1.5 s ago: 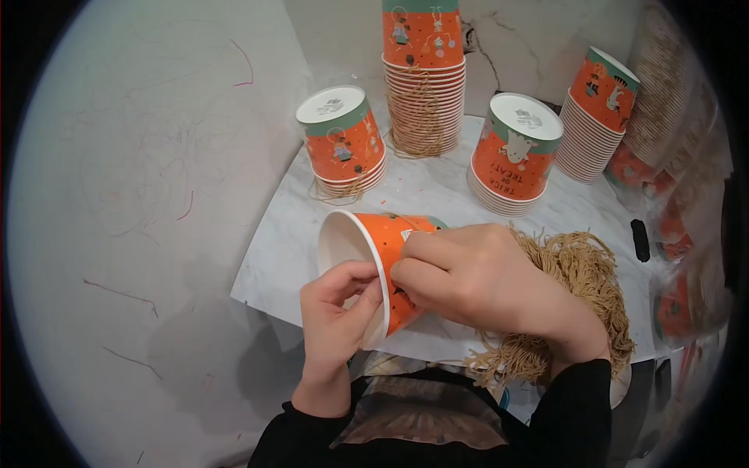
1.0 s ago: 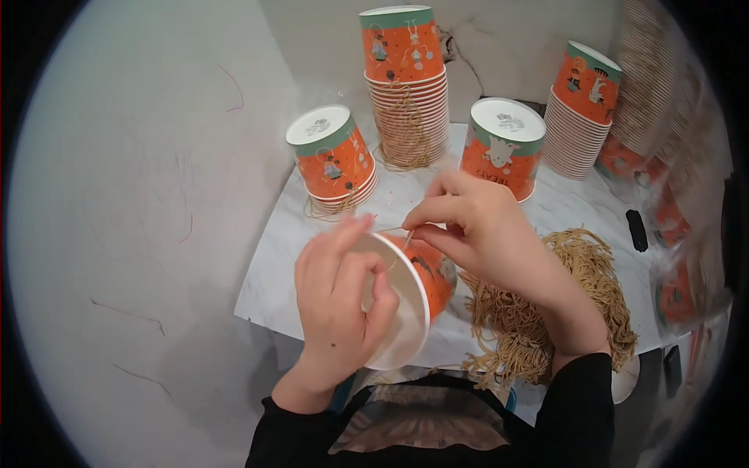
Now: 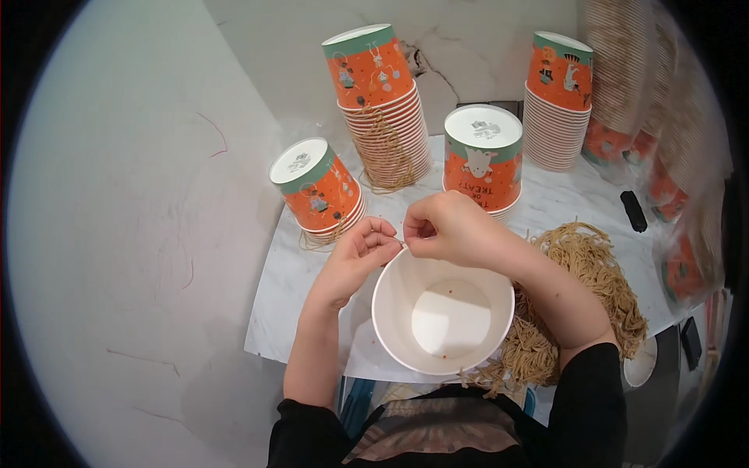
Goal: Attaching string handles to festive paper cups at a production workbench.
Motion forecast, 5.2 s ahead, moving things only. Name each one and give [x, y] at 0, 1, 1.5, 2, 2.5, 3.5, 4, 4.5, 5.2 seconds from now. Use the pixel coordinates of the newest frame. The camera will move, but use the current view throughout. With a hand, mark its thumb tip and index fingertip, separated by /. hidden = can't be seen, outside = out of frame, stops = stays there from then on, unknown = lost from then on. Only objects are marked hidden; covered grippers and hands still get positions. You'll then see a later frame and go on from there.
orange festive paper cup: [444, 309] [425, 307] [423, 303] [424, 306] [427, 306] [423, 306] [426, 306] [424, 306] [423, 300]
tan string handle: [403, 243] [388, 246] [387, 297] [381, 301] [379, 305] [387, 305] [397, 307] [395, 306] [394, 295]
left hand: [395, 241]/[394, 235] [362, 257]/[368, 240] [385, 225]/[380, 220] [397, 230]/[390, 219] [393, 236]/[394, 227] [388, 232]/[395, 228] [392, 230]/[398, 218] [391, 232]/[394, 223] [396, 219]/[394, 213]
right hand: [418, 244]/[420, 237] [411, 233]/[417, 229] [410, 227]/[407, 225] [408, 226]/[407, 226] [405, 233]/[402, 228] [402, 243]/[409, 230] [406, 236]/[407, 225] [404, 234]/[409, 225] [404, 219]/[411, 216]

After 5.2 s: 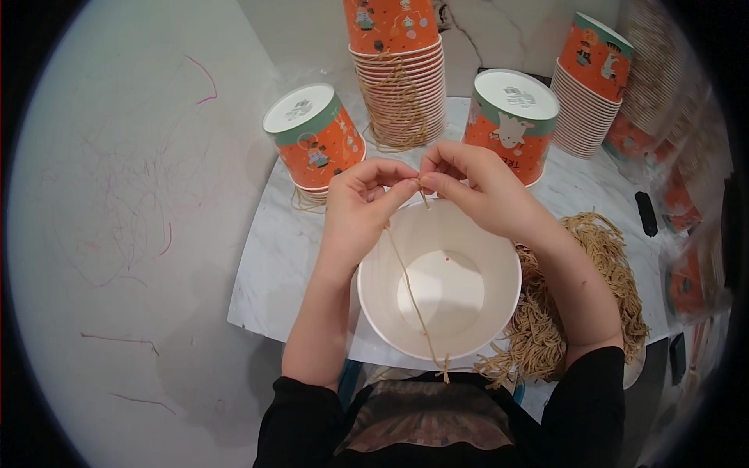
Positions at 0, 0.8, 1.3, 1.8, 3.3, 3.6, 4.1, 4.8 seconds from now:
tan string handle: [405, 271] [405, 269] [401, 272] [399, 273] [402, 269] [408, 267] [383, 251] [396, 271]
left hand: [415, 182]/[413, 174] [412, 179]/[409, 172] [408, 192]/[407, 182] [408, 178]/[410, 181] [407, 171]/[409, 170] [415, 171]/[405, 152] [394, 168]/[378, 160] [420, 204]/[416, 195]
right hand: [425, 183]/[432, 180] [425, 182]/[429, 179] [423, 184]/[424, 187] [419, 187]/[425, 184] [423, 186]/[433, 184] [434, 180]/[439, 181] [442, 191]/[435, 195] [431, 188]/[420, 196]

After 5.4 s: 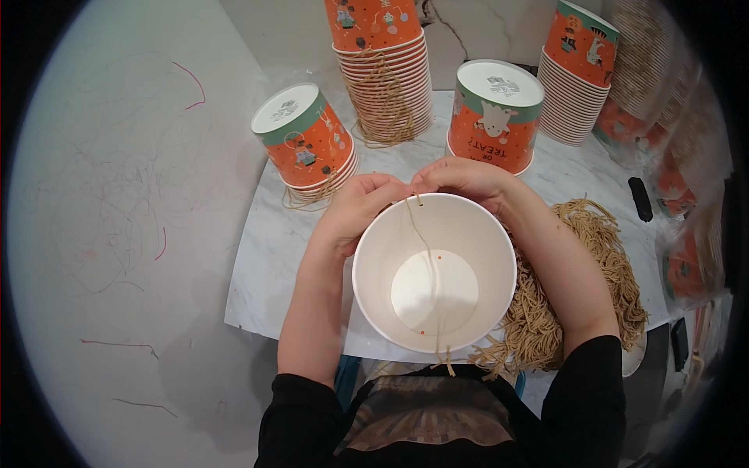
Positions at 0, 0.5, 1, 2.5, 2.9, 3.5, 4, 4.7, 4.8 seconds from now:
orange festive paper cup: [434, 273] [435, 278] [429, 273] [257, 79] [290, 109] [313, 126] stops
tan string handle: [431, 263] [412, 276] [413, 276] hidden hidden hidden hidden hidden hidden
short stack of paper cups with handles: [305, 145] [305, 145] [305, 145] [305, 145] [305, 145] [305, 145] [322, 181] [329, 181] [330, 180]
left hand: [409, 187]/[412, 199] [402, 190]/[408, 200] [403, 187]/[408, 199] [234, 145]/[241, 149] [271, 158]/[274, 158] [283, 163]/[281, 168] [343, 192]/[270, 167] [347, 187]/[270, 168] [348, 188]/[272, 168]
right hand: [419, 189]/[409, 198] [421, 192]/[411, 203] [497, 231]/[465, 219] [268, 93]/[289, 14] [296, 118]/[318, 59] [334, 99]/[353, 90] [367, 142]/[365, 142] [358, 152]/[364, 163] [358, 153]/[364, 163]

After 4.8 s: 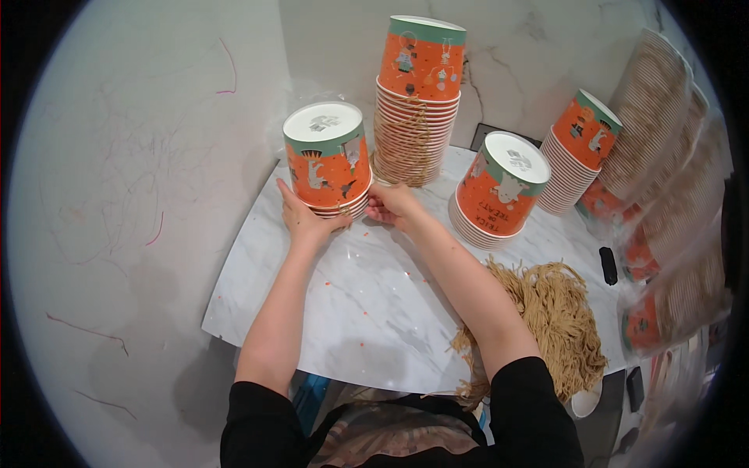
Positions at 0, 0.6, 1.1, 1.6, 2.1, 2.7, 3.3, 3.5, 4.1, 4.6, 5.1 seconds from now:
orange festive paper cup: [503, 185] [503, 185] [491, 185] [499, 182] [503, 192] [540, 125] [407, 194] [394, 190] [228, 250] [244, 257] [258, 258]
orange festive paper cup: hidden hidden hidden hidden hidden [490, 221] [490, 221] [490, 221] [515, 175] [519, 171] [521, 189]
short stack of orange paper cups: [483, 235] [483, 235] [483, 235] [488, 234] [487, 250] [495, 266] [495, 266] [495, 266] [510, 225] [510, 221] [513, 246]
left hand: [348, 219]/[276, 180] [342, 199]/[284, 173] [322, 186]/[274, 169] [313, 180]/[269, 164] [424, 259]/[423, 206] [440, 284]/[445, 230] [427, 262]/[326, 196] [422, 254]/[325, 190] [236, 278]/[188, 269] [259, 287]/[193, 267] [340, 271]/[263, 221]
right hand: [364, 187]/[368, 198] [361, 187]/[365, 199] [493, 174]/[500, 158] [528, 185]/[531, 175] [531, 173]/[536, 165] [589, 165]/[602, 156] [475, 241]/[469, 227] [513, 216]/[513, 192] [537, 175]/[544, 165] [547, 166]/[554, 156] [548, 173]/[553, 161]

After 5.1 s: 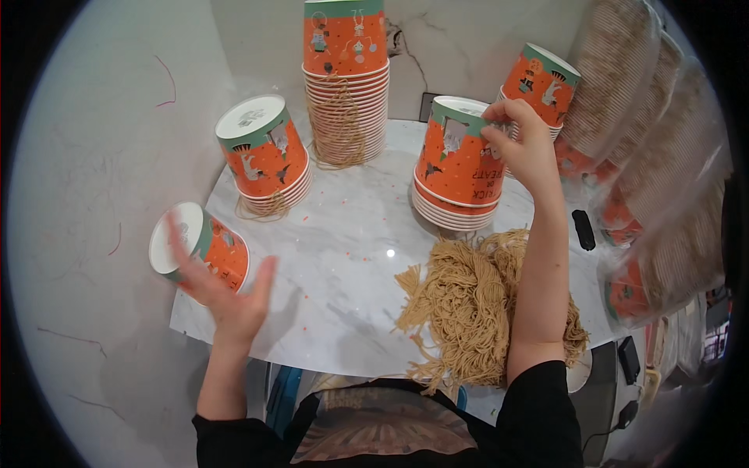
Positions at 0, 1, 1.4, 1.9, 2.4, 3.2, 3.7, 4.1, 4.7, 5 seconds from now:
orange festive paper cup: [461, 152] [348, 155] [354, 167] [359, 175] stops
orange festive paper cup: hidden [431, 188] [441, 167] [455, 148] [449, 152] [456, 157] [449, 154] [451, 156] [472, 135] [520, 121]
short stack of orange paper cups: [453, 214] [430, 224] [430, 224] [441, 200] [438, 205] [455, 209] [450, 207] [452, 211] [451, 196] [442, 116]
left hand: [266, 257]/[182, 218] [360, 205]/[296, 150] [365, 203]/[306, 158] [365, 210]/[312, 163] [359, 209]/[306, 163] [434, 238]/[434, 204] [430, 235]/[434, 202] [429, 238]/[434, 202] [431, 242]/[437, 208] [431, 240]/[432, 202]
right hand: [488, 131]/[492, 117] [415, 173]/[410, 137] [469, 169]/[473, 150] [485, 139]/[491, 125] [478, 137]/[482, 124] [479, 138]/[481, 136] [472, 143]/[470, 141] [476, 141]/[476, 139] [518, 107]/[521, 101] [601, 131]/[600, 118]

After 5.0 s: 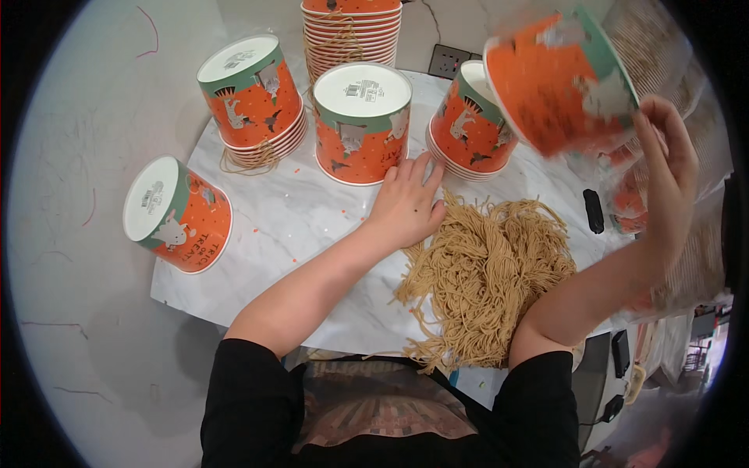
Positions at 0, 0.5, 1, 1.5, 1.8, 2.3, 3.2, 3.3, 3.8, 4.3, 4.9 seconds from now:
orange festive paper cup: [362, 123] [362, 123] [362, 123] [362, 123] [362, 123] [362, 123] [362, 123] [362, 123] [362, 123] [366, 124] [387, 94]
orange festive paper cup: [559, 83] [563, 158] [491, 123] [476, 132] [489, 134] stops
tan string handle: hidden hidden hidden hidden hidden [476, 223] [386, 180] [394, 185] [383, 160] [408, 119] [484, 92]
left hand: [438, 202]/[442, 161] [437, 204]/[435, 171] [422, 182]/[422, 177] [446, 229]/[447, 220] [494, 267]/[494, 245] [473, 202]/[470, 209] [360, 171]/[366, 184] [371, 166]/[373, 185] [363, 134]/[366, 181] [381, 148]/[368, 112] [287, 122]/[300, 122]
right hand: [642, 115]/[640, 101] [651, 194]/[652, 184] [524, 99]/[530, 93] [494, 143]/[496, 133] [486, 141]/[491, 126] [488, 142]/[493, 126] [478, 134]/[456, 92] [434, 174]/[405, 120] [392, 169]/[390, 165] [434, 127]/[427, 118] [502, 100]/[498, 93]

